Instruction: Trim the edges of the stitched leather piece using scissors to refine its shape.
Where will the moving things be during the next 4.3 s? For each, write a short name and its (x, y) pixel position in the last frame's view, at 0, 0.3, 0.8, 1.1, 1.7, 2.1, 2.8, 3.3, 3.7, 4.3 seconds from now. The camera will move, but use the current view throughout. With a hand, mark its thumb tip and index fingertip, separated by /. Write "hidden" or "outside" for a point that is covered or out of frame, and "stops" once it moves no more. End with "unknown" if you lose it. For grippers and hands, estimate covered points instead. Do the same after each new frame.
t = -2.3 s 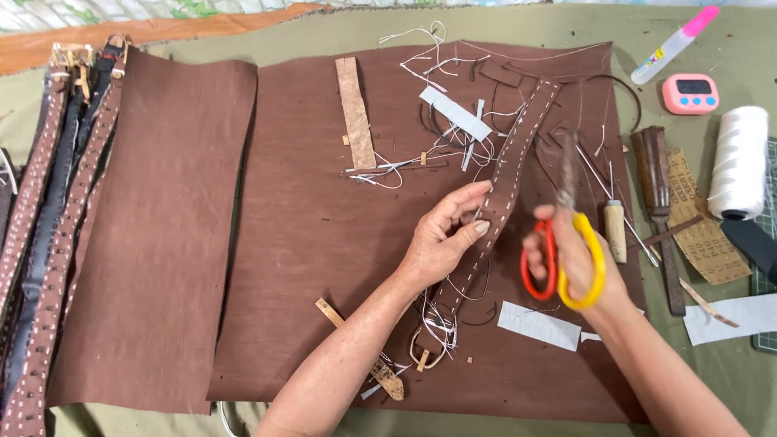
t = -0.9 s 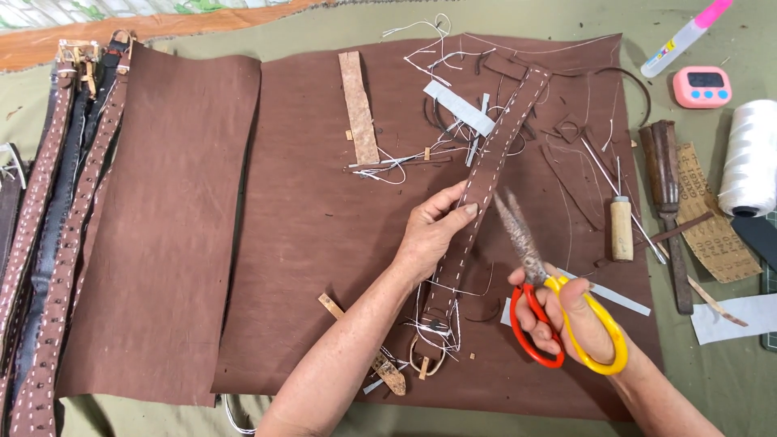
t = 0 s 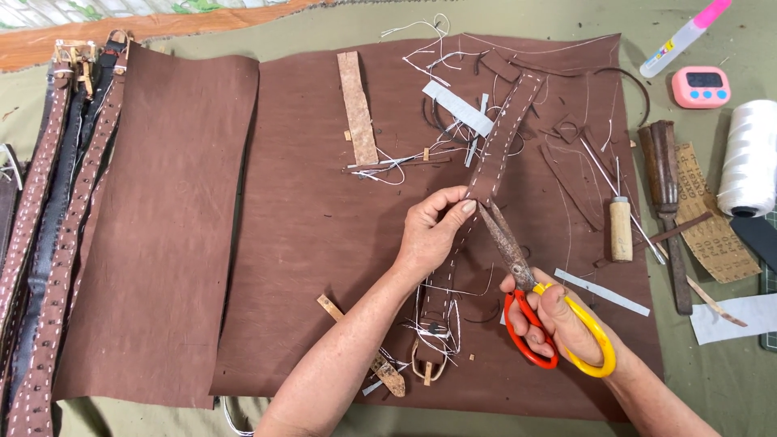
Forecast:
scissors with red and yellow handles: (531, 285) (530, 286) (533, 286) (547, 295) (545, 300) (551, 291) (548, 300) (551, 287) (550, 305) (544, 313)
white-stitched brown leather strap with buckle: (466, 216) (467, 218) (468, 216) (474, 216) (481, 226) (479, 223) (471, 235) (468, 232) (474, 234) (475, 241)
left hand: (470, 205)/(475, 195) (472, 207)/(475, 195) (473, 208)/(476, 193) (477, 214)/(479, 198) (480, 222)/(483, 215) (474, 215)/(478, 216) (472, 219)/(471, 233) (470, 209)/(474, 231) (476, 220)/(468, 236) (475, 237)/(462, 244)
right hand: (556, 287)/(503, 291) (558, 287)/(503, 293) (560, 286)/(508, 294) (535, 306)/(537, 308) (529, 318)/(543, 314) (573, 282)/(528, 314) (536, 315)/(533, 317) (575, 290)/(528, 308) (523, 325)/(559, 310) (518, 338)/(556, 325)

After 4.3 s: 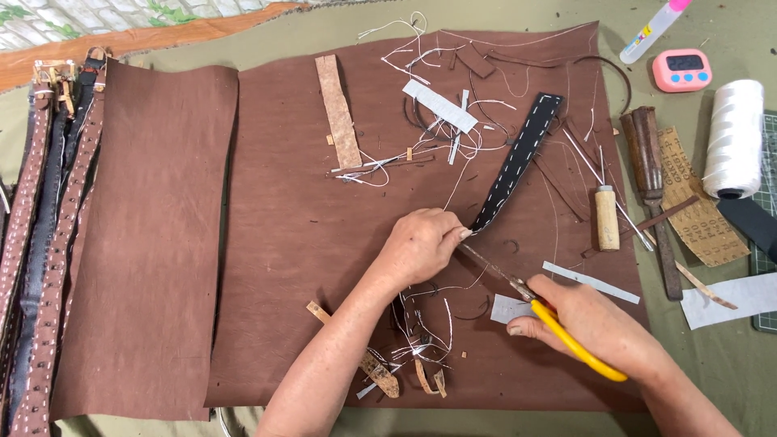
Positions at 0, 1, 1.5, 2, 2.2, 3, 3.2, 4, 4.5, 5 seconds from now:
scissors with red and yellow handles: (534, 302) (549, 276) (536, 281) (534, 283) (528, 288) (528, 296) (525, 300) (514, 299) (522, 294) (530, 299)
white-stitched brown leather strap with buckle: (463, 234) (456, 219) (458, 227) (460, 229) (457, 233) (473, 226) (473, 226) (459, 224) (465, 228) (414, 195)
left hand: (462, 231)/(450, 239) (449, 200)/(455, 210) (458, 206)/(467, 199) (458, 209)/(462, 193) (453, 204)/(463, 206) (467, 216)/(468, 195) (468, 219)/(467, 204) (444, 207)/(447, 214) (459, 206)/(464, 207) (376, 164)/(374, 182)
right hand: (510, 329)/(547, 313) (572, 277)/(525, 299) (553, 279)/(508, 304) (556, 282)/(508, 302) (538, 289)/(507, 306) (554, 294)/(501, 311) (554, 297)/(498, 318) (515, 301)/(491, 311) (518, 300)/(498, 304) (567, 313)/(503, 315)

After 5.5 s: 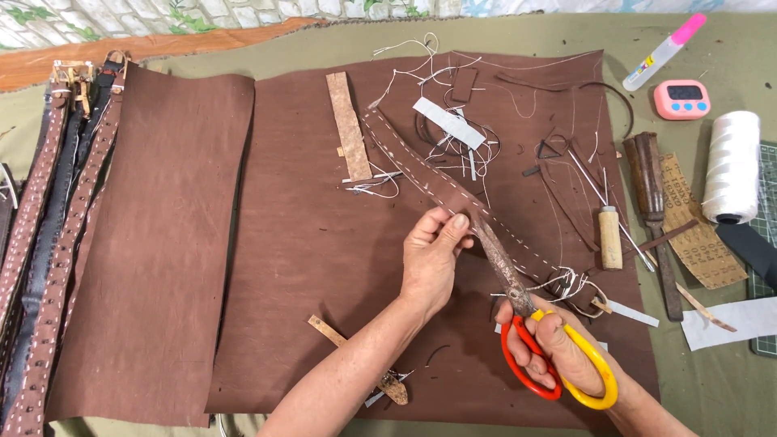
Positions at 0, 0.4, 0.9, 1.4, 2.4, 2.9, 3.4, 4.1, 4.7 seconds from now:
white-stitched brown leather strap with buckle: (471, 216) (476, 218) (476, 219) (479, 221) (479, 224) (481, 223) (482, 225) (478, 228) (489, 222)
left hand: (461, 219)/(455, 223) (466, 223)/(466, 225) (468, 225)/(461, 223) (471, 228)/(472, 223) (469, 227)/(470, 232) (470, 224)/(465, 236) (467, 222)/(467, 230) (467, 216)/(449, 240) (498, 259)/(541, 256)
right hand: (553, 319)/(500, 322) (549, 313)/(500, 322) (553, 310)/(502, 320) (567, 309)/(504, 331) (543, 314)/(507, 328) (535, 309)/(514, 328) (517, 315)/(517, 328) (509, 316)/(510, 324) (537, 309)/(520, 329)

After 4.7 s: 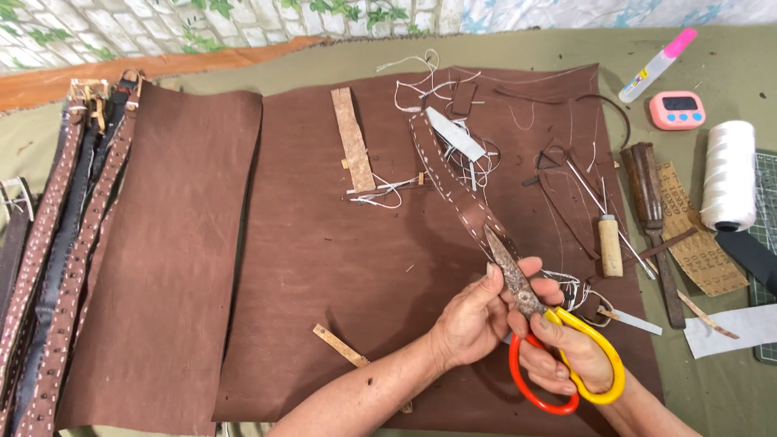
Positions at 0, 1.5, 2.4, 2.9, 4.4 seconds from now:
left hand: (495, 267)/(539, 264) (481, 244)/(461, 229) (470, 236)/(460, 249) (467, 237)/(456, 251) (496, 267)/(531, 275)
right hand: (536, 316)/(520, 337) (520, 322)/(512, 333) (517, 315)/(507, 331) (517, 315)/(510, 331) (532, 306)/(515, 334)

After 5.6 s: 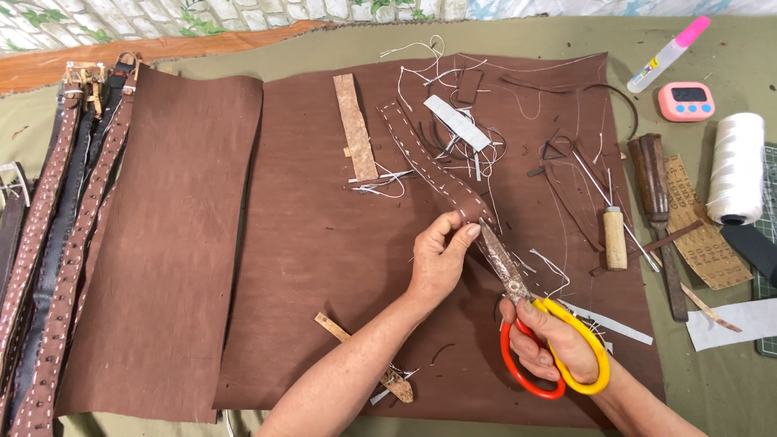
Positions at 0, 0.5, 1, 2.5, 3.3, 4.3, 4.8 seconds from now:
scissors with red and yellow handles: (526, 300) (526, 301) (527, 301) (522, 301) (528, 301) (524, 243) (530, 244)
white-stitched brown leather strap with buckle: (478, 217) (474, 215) (477, 214) (479, 216) (487, 221) (490, 172) (493, 179)
left hand: (474, 227)/(468, 237) (465, 220)/(470, 224) (470, 223)/(473, 228) (472, 228)/(472, 225) (497, 260)/(536, 261) (501, 203)/(535, 207) (484, 188)/(528, 184)
right hand: (520, 301)/(509, 326) (558, 290)/(508, 326) (551, 290)/(507, 325) (528, 292)/(504, 322) (545, 283)/(516, 312) (522, 241)/(505, 263) (537, 237)/(509, 261)

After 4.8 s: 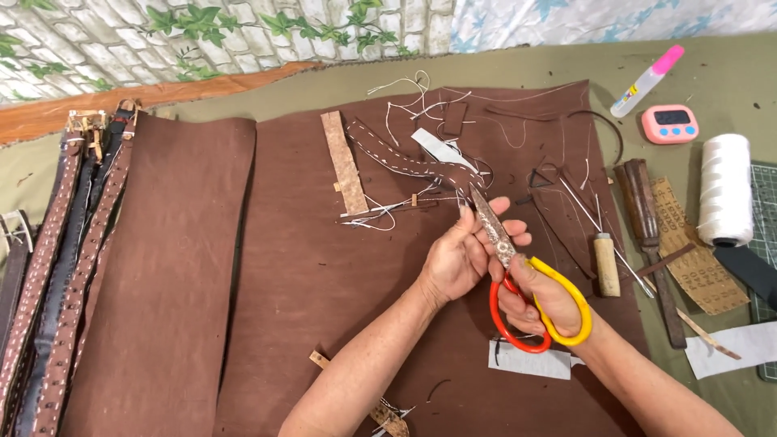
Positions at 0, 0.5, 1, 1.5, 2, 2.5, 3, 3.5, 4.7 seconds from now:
white-stitched brown leather strap with buckle: (474, 197) (478, 194) (489, 192) (468, 196) (463, 194) (463, 192) (461, 193) (463, 193) (463, 203)
left hand: (464, 205)/(507, 200) (480, 212)/(513, 217) (486, 209)/(488, 216) (450, 190)/(454, 187) (452, 193)/(451, 203) (451, 193)/(455, 200) (445, 189)/(454, 196) (449, 188)/(456, 198) (454, 192)/(444, 214)
right hand: (518, 251)/(494, 276) (510, 263)/(501, 294) (508, 253)/(497, 268) (523, 253)/(495, 274) (534, 260)/(487, 297) (519, 261)/(486, 293) (521, 262)/(489, 289) (520, 266)/(493, 286) (505, 274)/(506, 289)

